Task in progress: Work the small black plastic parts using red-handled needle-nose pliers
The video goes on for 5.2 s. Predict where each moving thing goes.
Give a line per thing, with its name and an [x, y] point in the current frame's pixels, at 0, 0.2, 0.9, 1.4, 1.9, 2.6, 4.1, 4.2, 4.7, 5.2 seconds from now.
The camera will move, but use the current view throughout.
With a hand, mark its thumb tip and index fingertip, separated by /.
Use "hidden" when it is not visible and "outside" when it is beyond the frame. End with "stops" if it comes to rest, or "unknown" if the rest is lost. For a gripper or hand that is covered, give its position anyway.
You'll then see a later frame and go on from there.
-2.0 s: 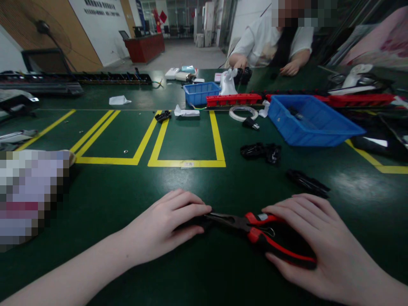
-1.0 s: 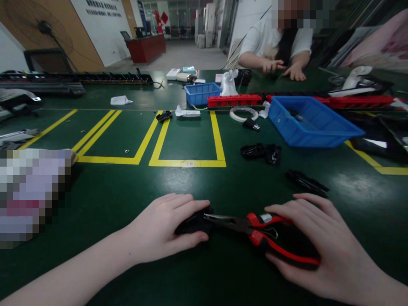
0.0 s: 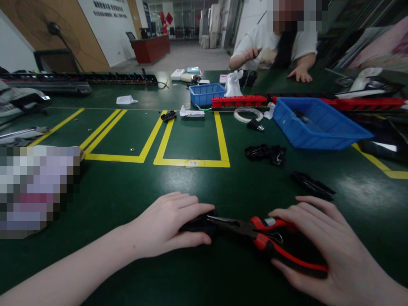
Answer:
small black plastic part: [200, 224] [200, 225] [205, 214] [206, 208] [201, 220] [201, 226] [203, 231] stops
left hand: [211, 236]/[215, 210] [211, 236]/[216, 210] [202, 222]/[216, 206] [190, 207]/[211, 207] [201, 237]/[210, 223] [207, 248]/[214, 219] [213, 265]/[216, 216] [214, 267]/[217, 216] [213, 265]/[217, 214] [214, 265]/[217, 217]
right hand: [276, 250]/[271, 215] [277, 251]/[271, 214] [273, 246]/[270, 215] [272, 245]/[267, 210] [273, 247]/[264, 210] [272, 252]/[265, 214] [286, 235]/[278, 209] [285, 234]/[281, 208] [285, 231]/[277, 205] [272, 252]/[259, 212]

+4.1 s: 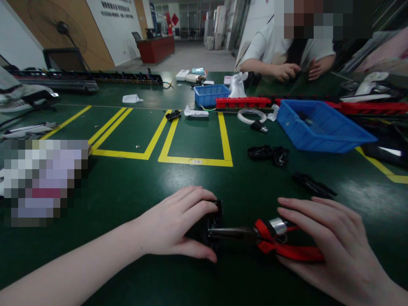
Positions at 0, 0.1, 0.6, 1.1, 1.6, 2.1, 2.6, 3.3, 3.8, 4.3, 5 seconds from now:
left hand: [216, 258]/[219, 213] [216, 260]/[220, 212] [215, 258]/[220, 210] [216, 258]/[220, 213] [213, 252]/[220, 213] [214, 252]/[218, 212] [214, 252]/[215, 213] [215, 252]/[209, 214] [213, 250]/[223, 208] [214, 252]/[218, 219] [215, 254]/[219, 212]
right hand: [287, 234]/[280, 206] [286, 232]/[283, 205] [286, 229]/[279, 203] [273, 249]/[261, 210] [272, 248]/[261, 210] [277, 241]/[264, 211] [278, 240]/[265, 214] [278, 241]/[267, 213] [286, 238]/[272, 210] [288, 240]/[277, 213] [290, 240]/[282, 211]

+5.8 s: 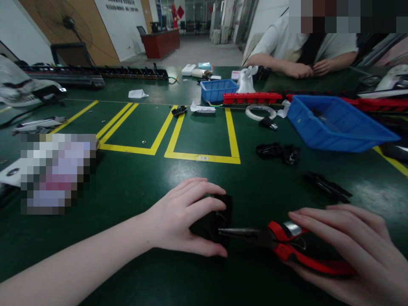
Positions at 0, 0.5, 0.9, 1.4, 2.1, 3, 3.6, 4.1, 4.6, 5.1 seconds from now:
red-handled needle-nose pliers: [283, 241] [283, 241] [277, 237] [275, 235] [278, 235] [279, 234] [278, 238] [278, 238] [279, 239] [279, 241]
left hand: [224, 255]/[226, 208] [224, 256]/[226, 208] [222, 246]/[225, 211] [223, 247]/[232, 201] unknown
right hand: [301, 242]/[297, 209] [295, 248]/[291, 211] [289, 245]/[279, 209] [287, 242]/[277, 208] [291, 242]/[283, 208] [293, 240]/[284, 206] [293, 244]/[286, 208] [292, 245]/[284, 208] [293, 246]/[290, 210] [293, 248]/[290, 211]

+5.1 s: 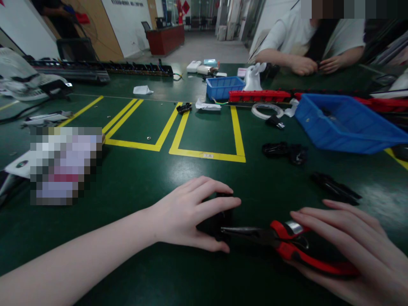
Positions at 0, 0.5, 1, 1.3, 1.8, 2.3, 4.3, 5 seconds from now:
red-handled needle-nose pliers: [286, 241] [283, 238] [288, 230] [290, 227] [289, 228] [291, 228] [294, 231] [294, 234]
small black plastic part: [215, 222] [212, 221] [213, 215] [216, 214] [218, 216] [220, 214] [221, 216] [221, 221]
left hand: [228, 251]/[240, 203] [229, 249]/[226, 202] [226, 230]/[220, 204] [230, 233]/[223, 206] [228, 232]/[225, 206] [227, 228]/[228, 203] [230, 235]/[232, 206] [231, 242]/[230, 210]
right hand: [300, 248]/[299, 211] [298, 247]/[292, 210] [304, 239]/[297, 204] [305, 236]/[300, 199] [302, 238]/[296, 200] [301, 238]/[295, 202] [304, 239]/[298, 205] [303, 242]/[295, 206]

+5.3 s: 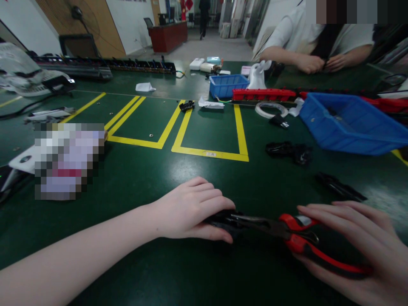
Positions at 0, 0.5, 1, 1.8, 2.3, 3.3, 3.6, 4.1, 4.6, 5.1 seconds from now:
red-handled needle-nose pliers: [297, 235] [295, 234] [290, 234] [293, 234] [292, 235] [291, 236] [291, 236] [285, 232] stops
left hand: [235, 243]/[233, 211] [234, 242]/[235, 211] [232, 240]/[236, 209] [233, 241]/[233, 212] [232, 240]/[234, 210] [234, 246]/[236, 214] [235, 245]/[235, 215] [227, 228]/[238, 212] [216, 219]/[241, 211] [216, 220]/[241, 213]
right hand: [308, 243]/[299, 205] [303, 243]/[296, 206] [301, 242]/[294, 206] [301, 245]/[295, 207] [301, 244]/[293, 207] [300, 246]/[293, 208] [300, 245]/[292, 208] [293, 243]/[287, 208] [294, 242]/[288, 206] [298, 242]/[290, 206]

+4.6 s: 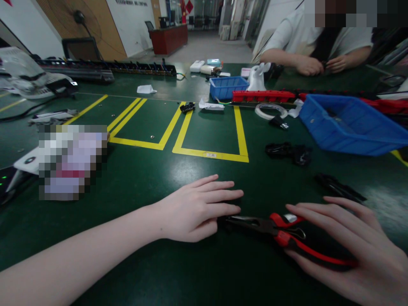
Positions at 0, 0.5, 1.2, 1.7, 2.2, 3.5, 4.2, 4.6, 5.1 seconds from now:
small black plastic part: [225, 221] [225, 222] [217, 215] [217, 220] [216, 227] [218, 225] [218, 215] stops
left hand: [216, 219]/[241, 211] [217, 220]/[241, 213] [227, 234]/[237, 187] [223, 235]/[244, 193] [223, 242]/[250, 198] [228, 250]/[250, 202] [228, 246]/[245, 191] [228, 241]/[244, 193] [230, 245]/[243, 195]
right hand: [294, 242]/[287, 206] [297, 242]/[290, 206] [300, 243]/[292, 206] [301, 244]/[294, 207] [298, 243]/[294, 207] [299, 247]/[294, 211] [302, 240]/[300, 208] [302, 235]/[302, 204] [305, 237]/[311, 208]

